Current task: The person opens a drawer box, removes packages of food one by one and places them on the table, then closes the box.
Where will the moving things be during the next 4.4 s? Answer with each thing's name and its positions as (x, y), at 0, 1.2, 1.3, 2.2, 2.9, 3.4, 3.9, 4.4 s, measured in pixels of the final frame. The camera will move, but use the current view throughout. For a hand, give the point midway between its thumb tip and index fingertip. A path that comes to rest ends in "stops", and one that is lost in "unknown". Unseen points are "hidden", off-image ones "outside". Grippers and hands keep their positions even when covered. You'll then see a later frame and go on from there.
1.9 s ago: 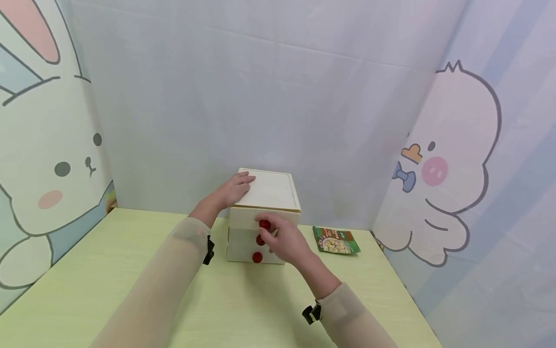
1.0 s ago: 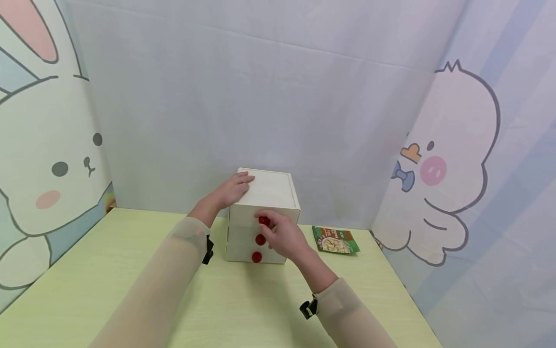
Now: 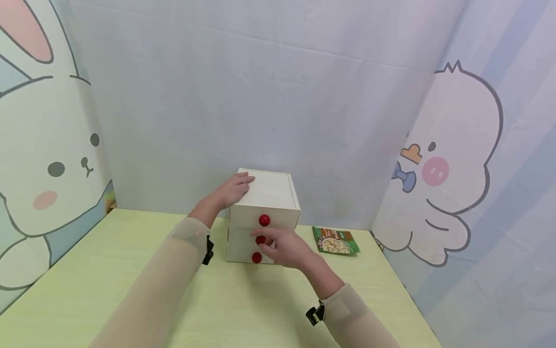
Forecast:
middle white drawer with red knob: (253, 238) (255, 238) (254, 238) (254, 241) (257, 246) (259, 251) (260, 254) (260, 256)
right hand: (255, 245) (255, 248) (255, 248) (256, 253) (256, 263) (256, 271) (256, 276) (256, 280)

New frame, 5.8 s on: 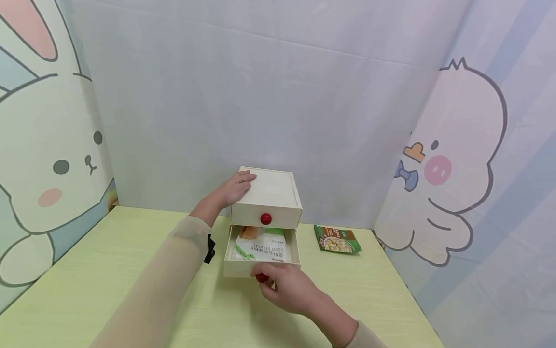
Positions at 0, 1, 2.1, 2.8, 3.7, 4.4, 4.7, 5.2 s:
middle white drawer with red knob: (261, 260) (261, 263) (262, 266) (262, 269) stops
right hand: (256, 286) (257, 292) (257, 301) (257, 306) (254, 311) (253, 316) (253, 318) (258, 292)

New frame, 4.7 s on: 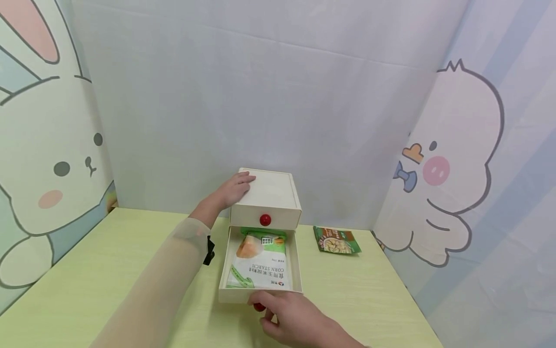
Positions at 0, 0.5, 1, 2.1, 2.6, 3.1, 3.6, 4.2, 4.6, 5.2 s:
green and white corn starch bag: (260, 259) (260, 259) (260, 259) (258, 244) (257, 244) (264, 240) (272, 232) (324, 217) (354, 221) (382, 239)
right hand: (253, 319) (258, 293) (257, 281) (268, 268) (270, 255) (279, 245) (296, 232) (351, 216) (379, 217) (400, 235)

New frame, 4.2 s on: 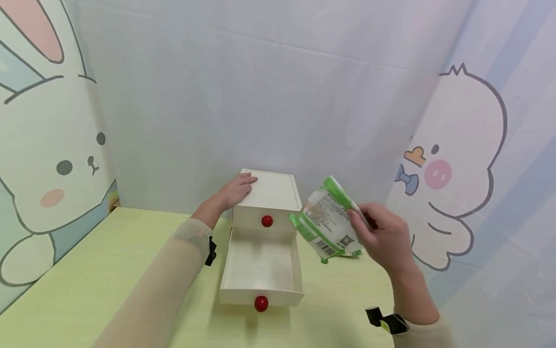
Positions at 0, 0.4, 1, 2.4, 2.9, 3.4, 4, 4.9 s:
green and white corn starch bag: (328, 220) (357, 225) (384, 242) (360, 269) (367, 270) stops
right hand: (353, 219) (381, 220) (401, 238) (363, 258) (343, 254) (309, 255) (278, 285) (258, 320)

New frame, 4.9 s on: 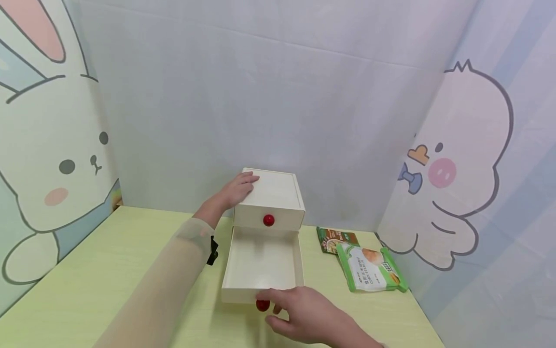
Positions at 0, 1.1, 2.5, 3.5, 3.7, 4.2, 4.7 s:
middle white drawer with red knob: (263, 269) (263, 269) (263, 260) (263, 255) (263, 253) stops
right hand: (259, 319) (253, 314) (254, 294) (255, 283) (255, 281) (255, 278) (256, 273)

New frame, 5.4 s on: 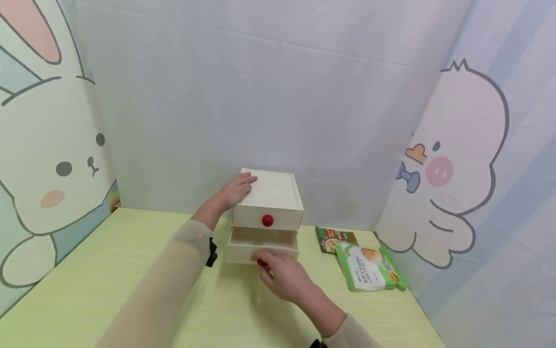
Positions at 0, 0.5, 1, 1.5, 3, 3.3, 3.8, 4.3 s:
middle white drawer with red knob: (262, 246) (260, 244) (259, 242) stops
right hand: (256, 268) (256, 263) (256, 258) (256, 254) (256, 251) (255, 263) stops

